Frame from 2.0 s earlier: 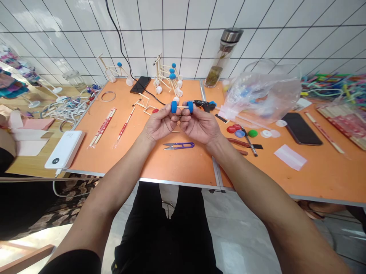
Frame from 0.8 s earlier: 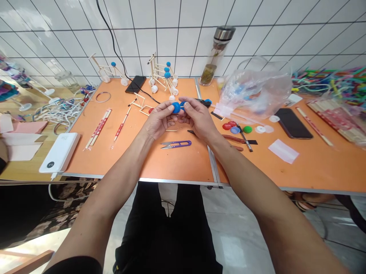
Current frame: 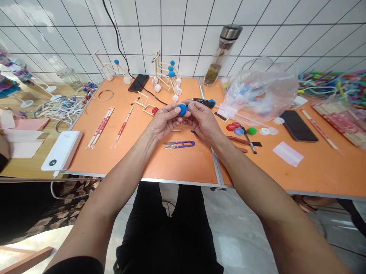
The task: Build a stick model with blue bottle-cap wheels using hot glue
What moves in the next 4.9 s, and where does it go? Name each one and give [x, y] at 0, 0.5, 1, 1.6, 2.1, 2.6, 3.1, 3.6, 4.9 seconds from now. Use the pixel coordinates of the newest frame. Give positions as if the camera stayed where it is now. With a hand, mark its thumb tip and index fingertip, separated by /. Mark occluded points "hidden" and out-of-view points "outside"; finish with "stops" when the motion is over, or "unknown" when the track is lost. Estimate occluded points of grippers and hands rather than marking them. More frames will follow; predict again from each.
stick axle with two blue bottle-cap wheels: [183, 109] [184, 105] [184, 105] [178, 100] [184, 105] [184, 105] [183, 105] [184, 104] [194, 100]
left hand: [185, 106]/[184, 106] [174, 95]/[181, 104] [184, 104]/[178, 100] [175, 100]/[173, 102] [176, 105]/[179, 104] [176, 106]/[178, 105] [175, 103]/[178, 102] [177, 96]/[179, 106] [168, 114]/[172, 117]
right hand: [188, 101]/[184, 105] [190, 98]/[187, 102] [186, 105]/[186, 104] [197, 94]/[197, 93] [190, 101]/[187, 99] [192, 95]/[186, 103] [192, 96]/[184, 105] [184, 109]/[184, 104] [193, 104]/[195, 99]

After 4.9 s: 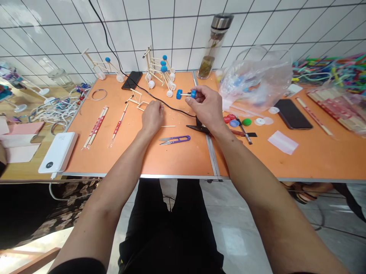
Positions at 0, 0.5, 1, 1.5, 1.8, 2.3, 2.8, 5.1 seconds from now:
stick axle with two blue bottle-cap wheels: [186, 94] [192, 93] [190, 94] [190, 94] [191, 93] [178, 107] [173, 117] [173, 117]
left hand: [163, 110]/[166, 113] [167, 112]/[170, 115] [166, 116]/[170, 118] [170, 116]/[172, 119] [166, 111]/[169, 113] [161, 95]/[160, 100] [167, 99]/[166, 102] [138, 100]/[141, 99]
right hand: [186, 99]/[188, 94] [190, 96]/[194, 92] [190, 99]/[192, 94] [191, 100]/[192, 94] [191, 98]/[192, 93] [180, 109]/[180, 104] [171, 108]/[169, 102] [183, 106]/[180, 109]

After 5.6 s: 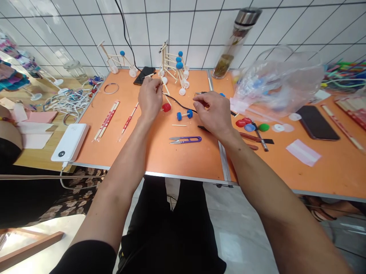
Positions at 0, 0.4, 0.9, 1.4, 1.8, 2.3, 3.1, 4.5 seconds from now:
stick tricycle frame with red wheel: [163, 91] [181, 89] [187, 84] [184, 84] [181, 84] [178, 88] [166, 92] [165, 93]
left hand: [167, 82]/[162, 89] [179, 88]/[181, 91] [180, 87]/[188, 86] [170, 66]/[167, 74] [175, 76]/[176, 80] [178, 79]/[176, 81] [165, 82]/[164, 86] [164, 86]/[162, 86]
right hand: [195, 103]/[191, 103] [186, 96]/[188, 98] [189, 96]/[191, 104] [197, 94]/[197, 101] [195, 93]/[196, 101] [191, 99]/[192, 105] [192, 113]/[189, 107] [192, 113]/[188, 110]

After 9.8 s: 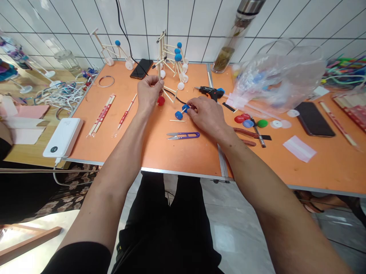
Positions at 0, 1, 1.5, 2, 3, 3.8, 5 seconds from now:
stick tricycle frame with red wheel: [164, 87] [163, 87] [163, 83] [168, 86] [175, 89] [192, 74] [192, 75]
left hand: [162, 81]/[163, 83] [163, 80]/[161, 82] [166, 70]/[162, 76] [171, 73]/[170, 76] [173, 79]/[175, 77] [194, 102]/[191, 94] [196, 99]/[190, 96]
right hand: [192, 108]/[186, 106] [191, 108]/[186, 106] [191, 104]/[186, 100] [175, 113]/[176, 92] [176, 113]/[174, 108] [185, 100]/[185, 94] [185, 98]/[185, 94]

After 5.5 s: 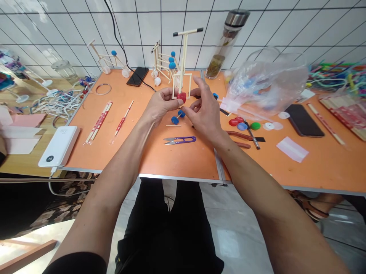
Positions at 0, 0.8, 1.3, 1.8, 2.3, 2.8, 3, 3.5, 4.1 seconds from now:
stick tricycle frame with red wheel: [182, 78] [184, 80] [194, 84] [195, 85] [189, 90] [185, 99] [185, 99] [177, 95] [160, 94]
left hand: [185, 101]/[181, 95] [189, 105]/[183, 98] [183, 112]/[185, 104] [189, 113]/[187, 103] [187, 91]/[181, 86] [188, 96]/[183, 98] [189, 98]/[184, 101] [183, 89]/[177, 96] [161, 88]/[157, 94]
right hand: [180, 104]/[190, 78] [184, 99]/[187, 87] [192, 90]/[193, 91] [193, 88]/[194, 95] [188, 93]/[192, 98] [181, 100]/[184, 106] [181, 100]/[183, 106] [186, 97]/[188, 96] [185, 108]/[183, 107]

